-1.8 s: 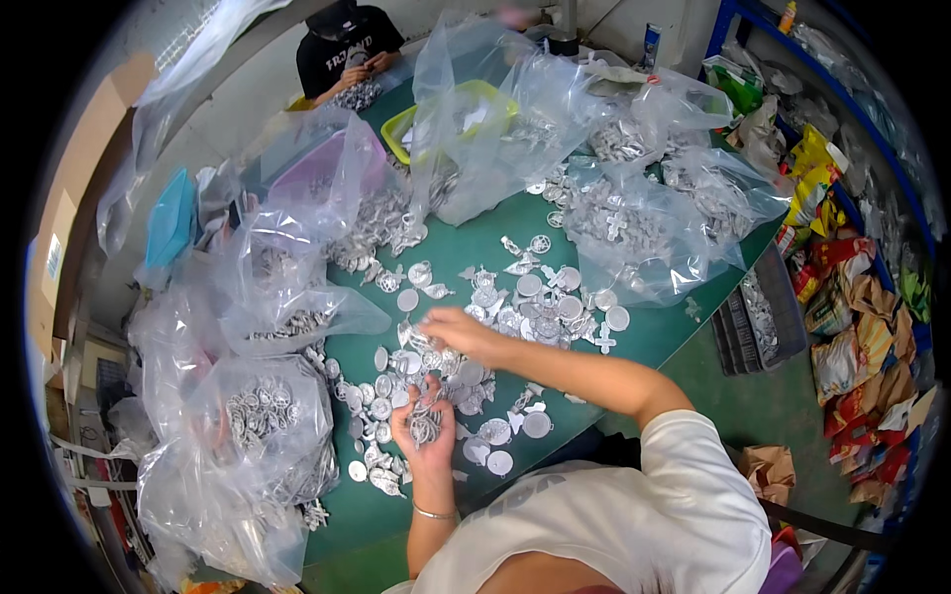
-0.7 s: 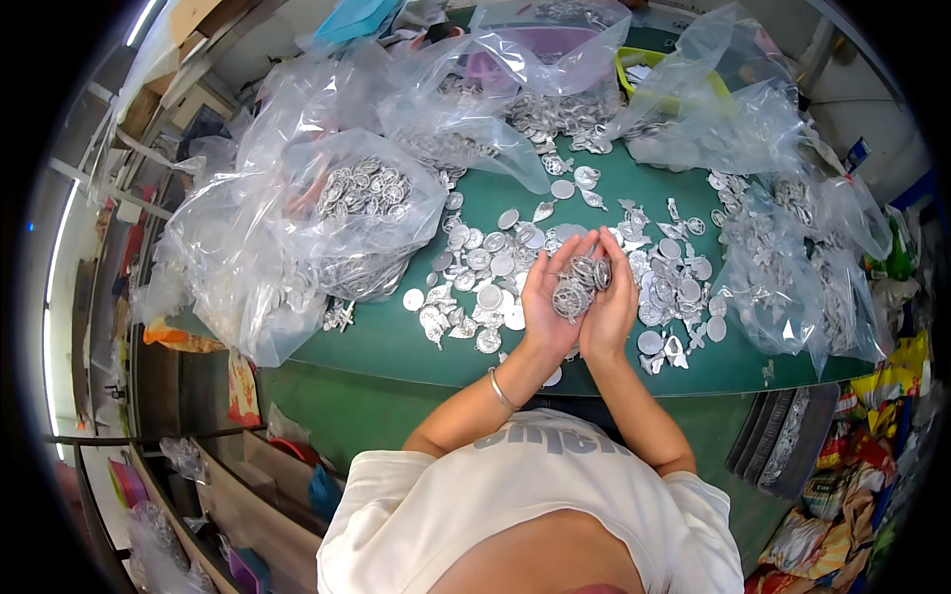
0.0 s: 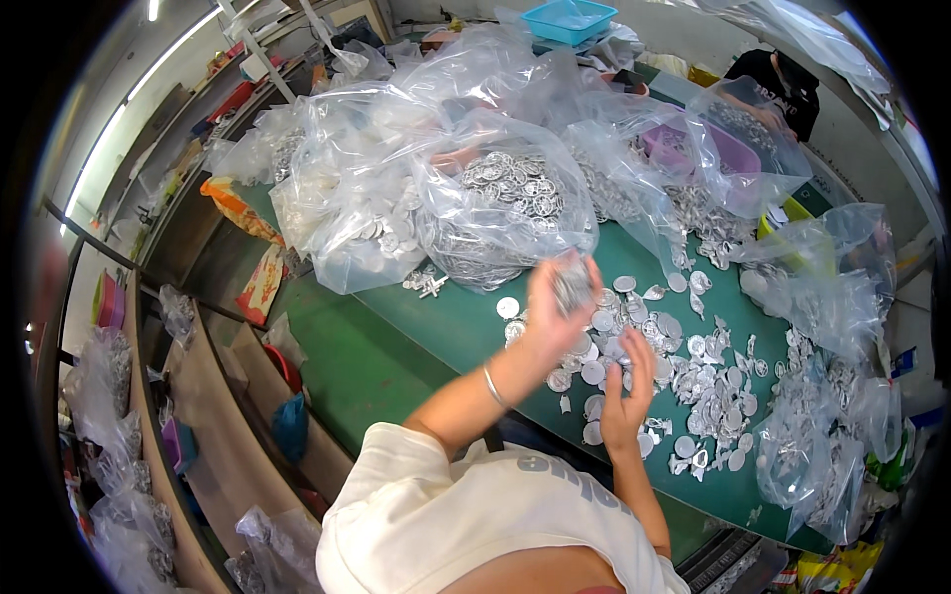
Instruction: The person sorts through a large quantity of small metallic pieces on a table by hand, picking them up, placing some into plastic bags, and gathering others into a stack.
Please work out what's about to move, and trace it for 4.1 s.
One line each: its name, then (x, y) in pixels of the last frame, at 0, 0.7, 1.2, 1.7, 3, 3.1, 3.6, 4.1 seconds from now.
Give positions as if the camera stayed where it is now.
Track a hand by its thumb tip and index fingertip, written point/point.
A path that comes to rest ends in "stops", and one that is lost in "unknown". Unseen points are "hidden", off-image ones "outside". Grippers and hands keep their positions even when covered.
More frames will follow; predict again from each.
upright clear bag of metal charms: (661, 156) (661, 156) (661, 156) (638, 165) (669, 133) stops
left hand: (567, 259)/(575, 255) (545, 252)/(548, 230) (540, 265)/(542, 250) (522, 268)/(531, 257) stops
right hand: (614, 365)/(621, 340) (606, 149)/(634, 116) (606, 256)/(608, 250) (569, 130)/(572, 116) (697, 48)/(692, 44) (708, 56)/(702, 49) (710, 71)/(718, 64) (601, 212)/(606, 186)

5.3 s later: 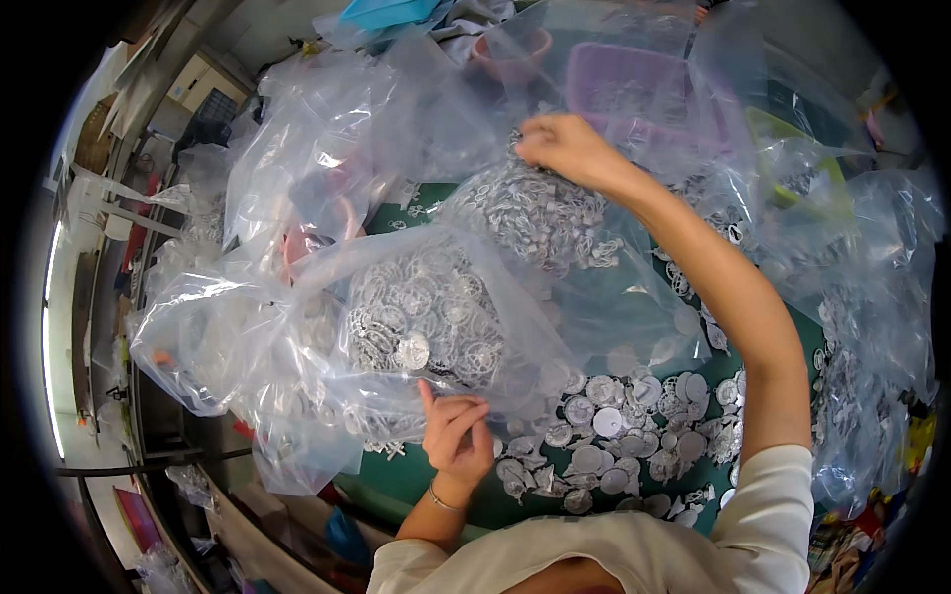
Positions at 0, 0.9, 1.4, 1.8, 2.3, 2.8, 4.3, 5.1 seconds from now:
small clear bag of metal rings: (532, 186) (566, 101) (656, 411) (693, 530) (686, 539) (677, 538) (671, 479) (664, 427)
left hand: (474, 413)/(484, 405) (485, 406)/(491, 398) (595, 427)/(688, 436) (636, 541)/(653, 437) (626, 542)/(603, 447) (606, 541)/(596, 455) (588, 518)/(563, 433) (569, 479)/(590, 423)
right hand: (517, 150)/(523, 134) (637, 75)/(596, 89) (764, 447)/(708, 442) (753, 491)/(738, 450) (808, 570)/(817, 533) (757, 560)/(749, 545) (805, 508)/(818, 395) (703, 465)/(667, 449)

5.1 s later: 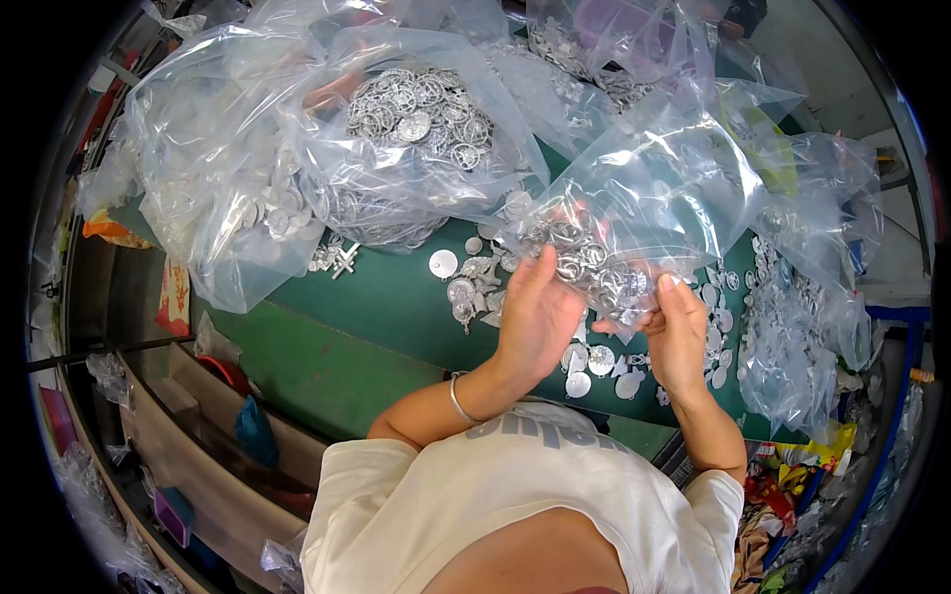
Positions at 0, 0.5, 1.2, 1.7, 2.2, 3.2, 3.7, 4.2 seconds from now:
small clear bag of metal rings: (632, 223) (628, 213) (629, 210) (643, 203) (650, 164) hidden hidden hidden
large clear bag of metal discs: (223, 186) (223, 186) (223, 186) (223, 186) (223, 186) (223, 186) (223, 186) (236, 207)
left hand: (549, 245)/(568, 206) (526, 231)/(563, 200) (529, 221)/(560, 191) (532, 209)/(563, 180) (584, 195)/(602, 168) (618, 243)/(632, 230) (548, 250)/(555, 236) (223, 139)/(179, 169)
right hand: (663, 279)/(626, 270) (667, 265)/(632, 260) (662, 260)/(630, 248) (630, 281)/(641, 225) (657, 187)/(638, 176) (516, 47)/(527, 28) (629, 198)/(642, 138) (540, 275)/(524, 248)

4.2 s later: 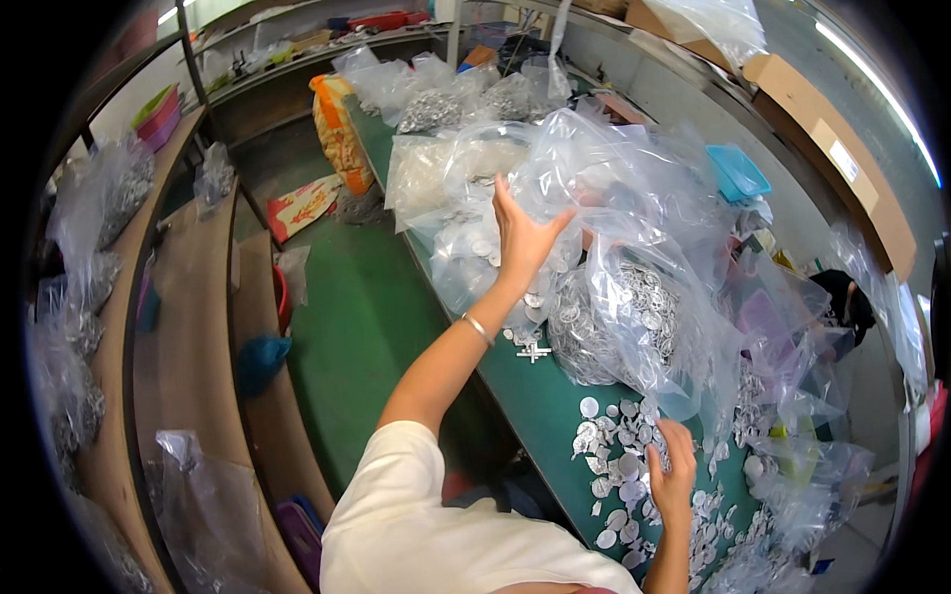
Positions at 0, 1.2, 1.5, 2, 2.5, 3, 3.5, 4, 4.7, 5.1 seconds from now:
large clear bag of metal discs: (505, 245) (524, 242) (526, 246) (525, 215) stops
left hand: (556, 206)/(506, 179) (511, 198)/(518, 180) (518, 200)/(533, 198) (523, 152)/(503, 136) (598, 452)/(626, 430) (592, 469)/(617, 462) (587, 531)/(611, 531) (613, 545)/(648, 537) (643, 509)/(674, 507) (619, 495)/(634, 501)
right hand: (653, 448)/(660, 427) (606, 436)/(609, 416) (597, 413)/(604, 385) (600, 473)/(603, 457) (622, 517)/(641, 496) (665, 528)/(672, 515) (617, 567)/(634, 557) (640, 560)/(652, 554) (622, 541)/(650, 528) (608, 554)/(622, 541)

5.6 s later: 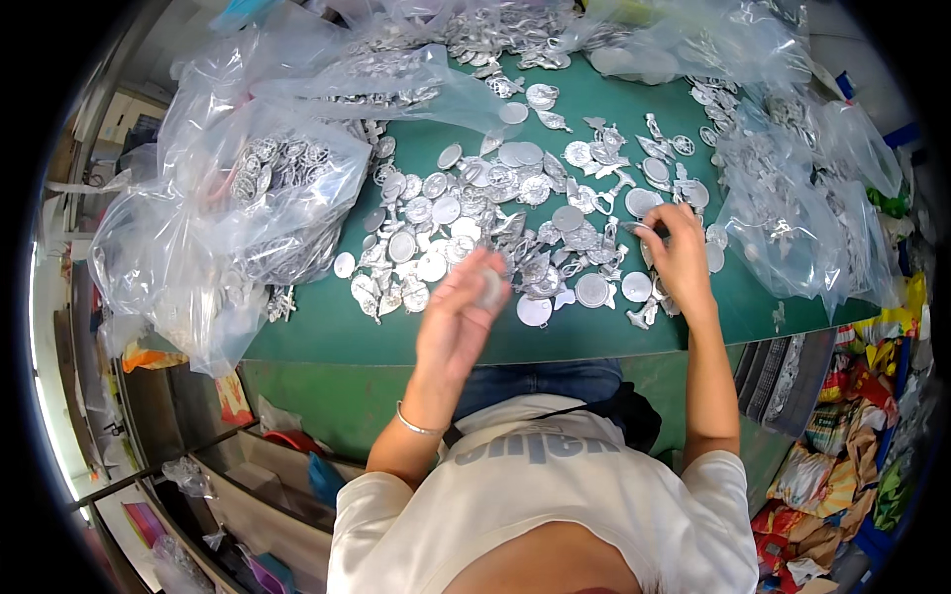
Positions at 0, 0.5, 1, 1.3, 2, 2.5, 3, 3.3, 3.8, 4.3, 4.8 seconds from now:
stack of round metal medallions: (489, 287) (540, 345) (534, 347) (465, 293) (503, 292) (513, 287) (524, 282) (549, 236) (554, 206) (559, 179) (564, 154)
left hand: (475, 276)/(485, 252) (543, 323)/(559, 296) (527, 313)/(551, 307) (479, 285)/(481, 267) (508, 252)/(537, 263) (455, 169)/(441, 150) (524, 218)/(563, 250) (562, 221)/(580, 218) (561, 131)/(566, 119) (569, 170)/(576, 157) (582, 155)/(577, 147)
right hand: (637, 235)/(644, 224) (583, 237)/(601, 224) (564, 289)/(572, 279) (556, 286)/(572, 267) (551, 222)/(546, 203) (586, 178)/(576, 175) (524, 281)/(515, 223) (641, 224)/(649, 205) (618, 173)/(610, 159) (658, 186)/(663, 170) (725, 229)/(728, 207)

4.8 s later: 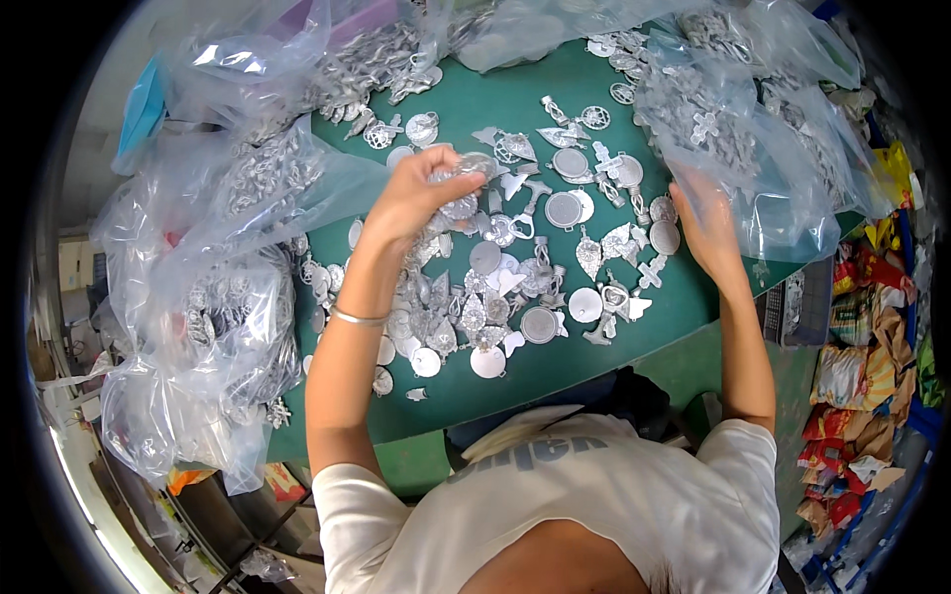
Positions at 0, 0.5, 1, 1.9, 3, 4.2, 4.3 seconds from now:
stack of round metal medallions: (461, 190) (495, 314) (559, 354) (528, 391) (499, 374) (458, 400) (453, 402)
left hand: (479, 185)/(474, 175) (474, 259)/(492, 279) (557, 312)/(585, 307) (536, 363)/(557, 351) (489, 335)/(519, 319) (451, 379)/(464, 354) (442, 383)/(456, 356)
right hand: (672, 194)/(668, 168) (662, 211)/(673, 191) (587, 306)/(588, 294) (541, 285)/(530, 257) (520, 293)/(525, 285) (512, 293)/(514, 263) (516, 290)/(518, 260)

